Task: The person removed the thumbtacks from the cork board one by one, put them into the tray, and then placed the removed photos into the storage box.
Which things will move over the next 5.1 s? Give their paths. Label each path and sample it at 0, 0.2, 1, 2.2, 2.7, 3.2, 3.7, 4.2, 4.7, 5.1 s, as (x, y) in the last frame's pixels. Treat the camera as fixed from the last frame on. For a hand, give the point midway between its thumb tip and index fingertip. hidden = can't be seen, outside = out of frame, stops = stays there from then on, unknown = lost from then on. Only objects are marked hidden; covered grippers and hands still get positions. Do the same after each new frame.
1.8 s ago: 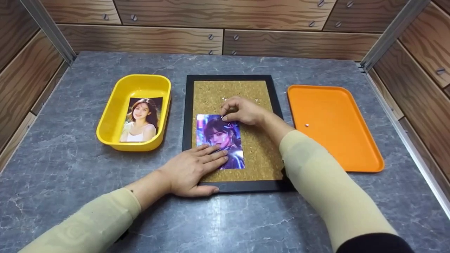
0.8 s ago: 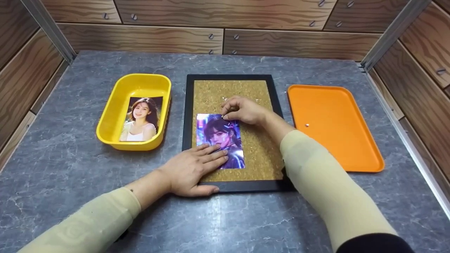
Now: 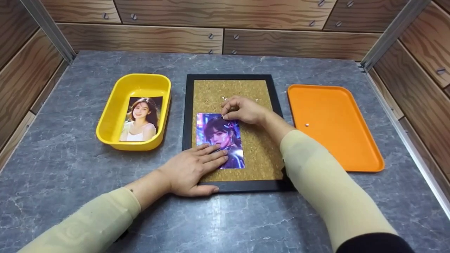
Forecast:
small metal thumbtack: (223, 115) (223, 115) (223, 115) (225, 117) (224, 117) (224, 115) (224, 111) (225, 109) (230, 106) (235, 105)
right hand: (230, 120) (230, 120) (231, 120) (232, 122) (231, 121) (231, 119) (232, 116) (233, 113) (237, 112) (243, 111)

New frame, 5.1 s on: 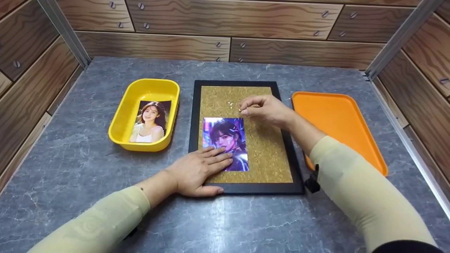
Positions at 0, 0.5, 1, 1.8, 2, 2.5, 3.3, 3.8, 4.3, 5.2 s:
small metal thumbtack: (240, 110) (248, 110) (258, 107) (277, 106) (281, 105) (291, 106) (303, 108) (307, 110) (313, 113) (319, 116)
right hand: (248, 116) (255, 115) (264, 113) (283, 111) (286, 111) (296, 112) (308, 113) (310, 115) (317, 118) (323, 122)

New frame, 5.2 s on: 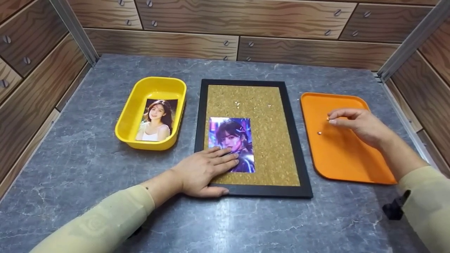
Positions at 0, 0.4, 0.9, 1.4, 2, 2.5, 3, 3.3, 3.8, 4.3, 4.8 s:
small metal thumbtack: (328, 118) (330, 121) (331, 123) (330, 126) (329, 129) (329, 129) (328, 131) stops
right hand: (332, 125) (334, 125) (336, 128) (334, 131) (332, 132) (332, 133) (332, 133) (332, 132) (332, 131) (333, 126) (330, 114)

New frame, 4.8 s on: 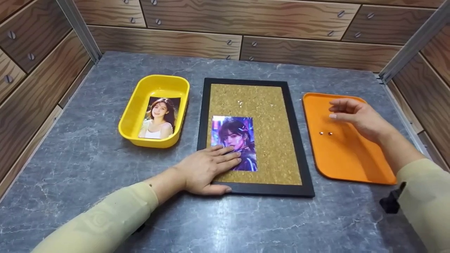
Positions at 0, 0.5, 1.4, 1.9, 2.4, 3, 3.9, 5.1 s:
right hand: (332, 114) (304, 107) (276, 111) (266, 116) (263, 122) (262, 124) stops

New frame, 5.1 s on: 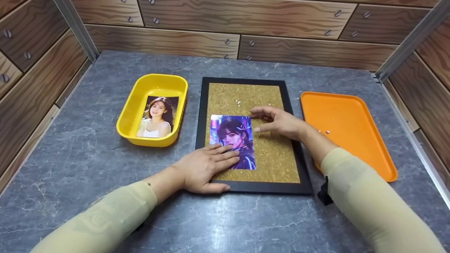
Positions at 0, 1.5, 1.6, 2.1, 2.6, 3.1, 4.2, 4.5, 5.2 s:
right hand: (258, 124) (256, 128) (257, 130) (258, 136) (258, 139) stops

